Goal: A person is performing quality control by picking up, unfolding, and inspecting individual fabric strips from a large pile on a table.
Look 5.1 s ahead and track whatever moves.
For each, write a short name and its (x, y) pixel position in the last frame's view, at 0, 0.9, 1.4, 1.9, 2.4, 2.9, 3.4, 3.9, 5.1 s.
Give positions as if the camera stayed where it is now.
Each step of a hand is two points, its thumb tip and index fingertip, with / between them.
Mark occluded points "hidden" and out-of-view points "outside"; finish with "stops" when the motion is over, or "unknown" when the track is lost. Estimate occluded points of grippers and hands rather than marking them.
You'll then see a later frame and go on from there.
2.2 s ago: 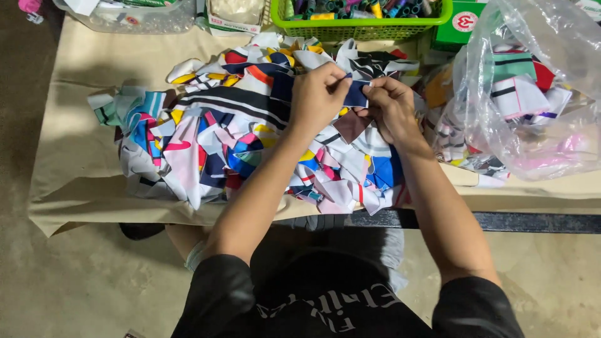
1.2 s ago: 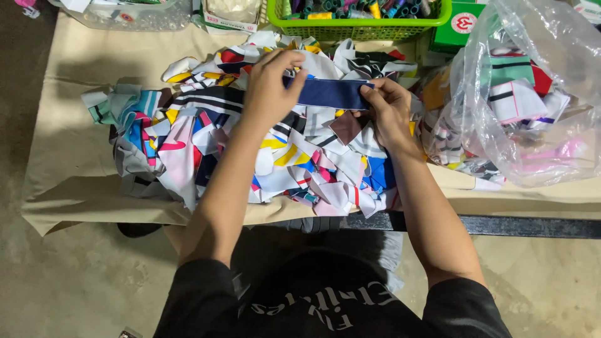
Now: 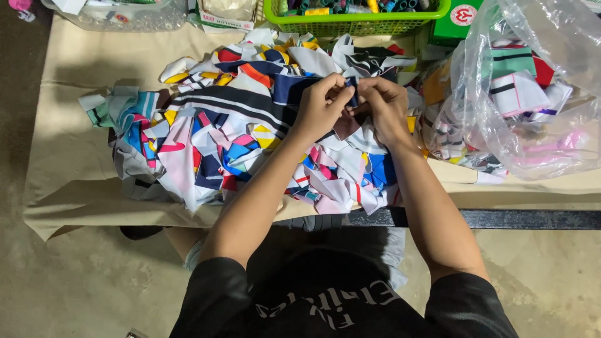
navy blue fabric strip: (305, 90) (263, 88) (294, 96) (362, 96) (362, 91) (338, 89) (330, 98) (326, 95) (331, 96)
left hand: (353, 89)/(348, 95) (145, 89)/(154, 95) (265, 70)/(264, 72) (369, 89)/(361, 94) (362, 97)/(365, 96) (300, 76)/(304, 65) (296, 91)/(301, 87) (291, 86)/(303, 79) (285, 83)/(294, 80)
right hand: (360, 84)/(355, 84) (375, 75)/(373, 83) (371, 81)/(371, 85) (371, 86)/(365, 85) (360, 101)/(374, 72) (369, 105)/(370, 95) (363, 109)/(364, 97) (366, 99)/(366, 88) (374, 105)/(380, 98)

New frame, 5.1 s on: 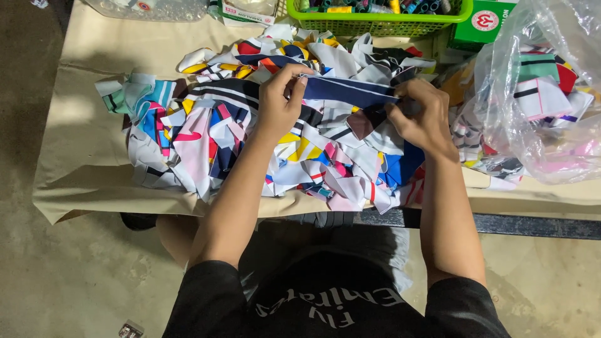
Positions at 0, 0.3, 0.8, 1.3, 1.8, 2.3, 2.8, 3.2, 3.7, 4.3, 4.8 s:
navy blue fabric strip: (347, 92) (350, 88) (355, 94) (323, 95) (334, 97) (341, 90) (343, 92) (345, 95) (337, 90) (328, 90) (333, 88)
left hand: (303, 76)/(313, 74) (305, 77)/(311, 72) (317, 92)/(323, 74) (320, 91)/(326, 78) (323, 95)/(327, 87) (331, 89)/(334, 87) (333, 91)/(337, 80) (334, 101)/(342, 93) (331, 96)/(336, 89) (326, 86)/(330, 80) (328, 86)/(333, 80)
right hand: (390, 103)/(396, 97) (399, 94)/(404, 76) (399, 82)/(396, 78) (330, 88)/(324, 86) (353, 86)/(362, 57) (350, 93)/(349, 86) (354, 87)/(352, 81) (354, 85)/(355, 79) (346, 94)/(344, 84) (344, 97)/(334, 88) (341, 89)/(339, 81)

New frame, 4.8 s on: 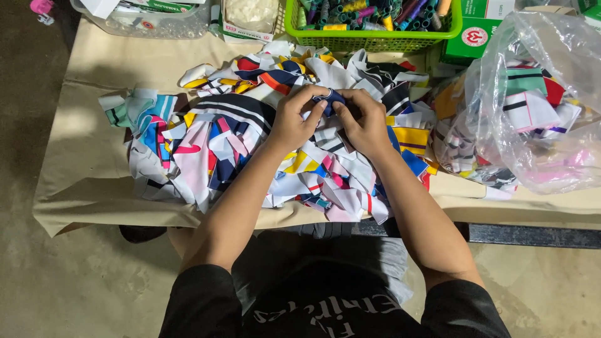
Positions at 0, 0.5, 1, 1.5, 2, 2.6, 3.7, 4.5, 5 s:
navy blue fabric strip: (330, 101) (337, 99) (334, 102) (331, 104) (334, 102) (342, 99) (518, 68) stops
left hand: (324, 100)/(329, 94) (325, 102)/(324, 94) (327, 103)/(326, 97) (333, 100)/(328, 100) (329, 101)/(332, 96) (320, 98)/(315, 68) (329, 106)/(331, 108) (344, 123)/(349, 103) (348, 131)/(357, 122)
right hand: (337, 102)/(335, 95) (333, 105)/(337, 96) (332, 110)/(333, 102) (328, 111)/(327, 113) (339, 97)/(333, 96) (349, 98)/(346, 90) (501, 159)/(497, 147) (361, 111)/(367, 97) (369, 98)/(369, 96)

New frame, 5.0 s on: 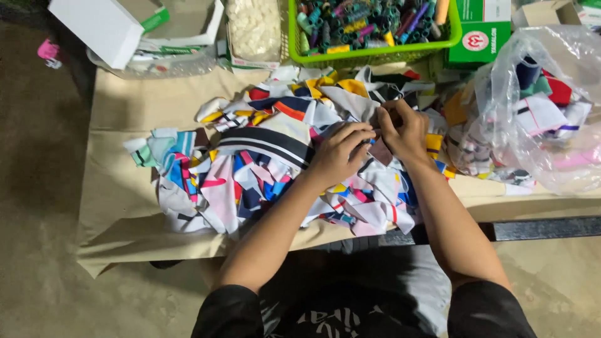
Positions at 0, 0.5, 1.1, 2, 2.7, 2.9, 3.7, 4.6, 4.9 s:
black fabric strip with white stripes: (268, 145) (268, 145) (268, 145) (275, 134) (308, 123) (306, 116) (292, 114) stops
yellow fabric strip with purple stripe: hidden hidden hidden hidden hidden hidden (362, 119) (332, 128) (316, 127)
left hand: (365, 142)/(374, 133) (364, 136)/(368, 131) (361, 139)/(366, 137) (319, 155)/(317, 140) (214, 107)/(216, 101) (210, 110)/(201, 97) (361, 159)/(341, 124) (321, 172)/(322, 139) (327, 179)/(324, 151)
right hand: (380, 106)/(380, 104) (383, 109)/(381, 107) (381, 111)/(384, 105) (331, 171)/(335, 138) (385, 120)/(380, 115) (380, 119)/(375, 113) (380, 144)/(385, 117) (377, 162)/(380, 150) (365, 179)/(366, 163)

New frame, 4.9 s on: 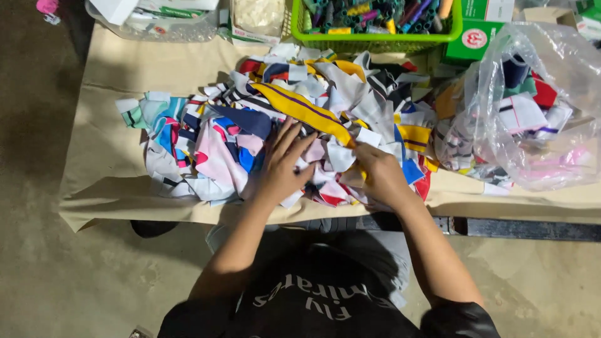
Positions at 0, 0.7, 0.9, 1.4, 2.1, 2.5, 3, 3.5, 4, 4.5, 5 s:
yellow fabric strip with purple stripe: (310, 113) (322, 122) (326, 150) (318, 147) (299, 146) (291, 154) (320, 149) (318, 147) (273, 152) (293, 157) (325, 158)
left hand: (316, 166)/(314, 137) (323, 169)/(327, 153) (296, 122)/(299, 113) (269, 106)/(277, 97) (285, 111)/(298, 104) (276, 108)/(295, 99) (256, 105)/(265, 99) (309, 148)/(308, 143) (230, 123)/(232, 133) (314, 183)/(322, 166) (279, 147)/(283, 135)
right hand: (352, 170)/(355, 154) (337, 178)/(335, 144) (324, 178)/(324, 183) (484, 280)/(482, 239) (303, 145)/(302, 131) (285, 150)/(287, 145) (391, 184)/(382, 185) (366, 158)/(383, 134) (318, 194)/(315, 197) (333, 178)/(327, 185) (375, 175)/(368, 176)

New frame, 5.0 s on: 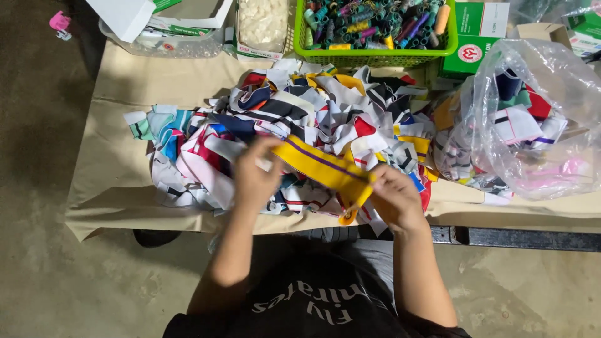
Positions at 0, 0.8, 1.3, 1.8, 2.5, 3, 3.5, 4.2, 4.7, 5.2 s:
yellow fabric strip with purple stripe: (324, 167) (327, 153) (315, 159) (339, 156) (337, 167) (294, 154) (272, 137) (328, 129) (334, 127) (281, 144)
left hand: (280, 157)/(284, 145) (338, 170)/(335, 176) (223, 306)/(234, 302) (308, 163)/(302, 150) (321, 147)/(330, 144) (249, 116)/(255, 103) (181, 120)/(168, 103) (332, 129)/(334, 126) (331, 120)/(333, 127) (341, 134)/(347, 124)
right hand: (373, 183)/(366, 184) (331, 174)/(333, 162) (314, 152)/(317, 158) (351, 127)/(341, 141) (325, 153)/(331, 165) (337, 190)/(333, 196) (352, 155)/(346, 149) (353, 134)/(352, 125) (355, 128)/(354, 120) (358, 121)/(356, 119)

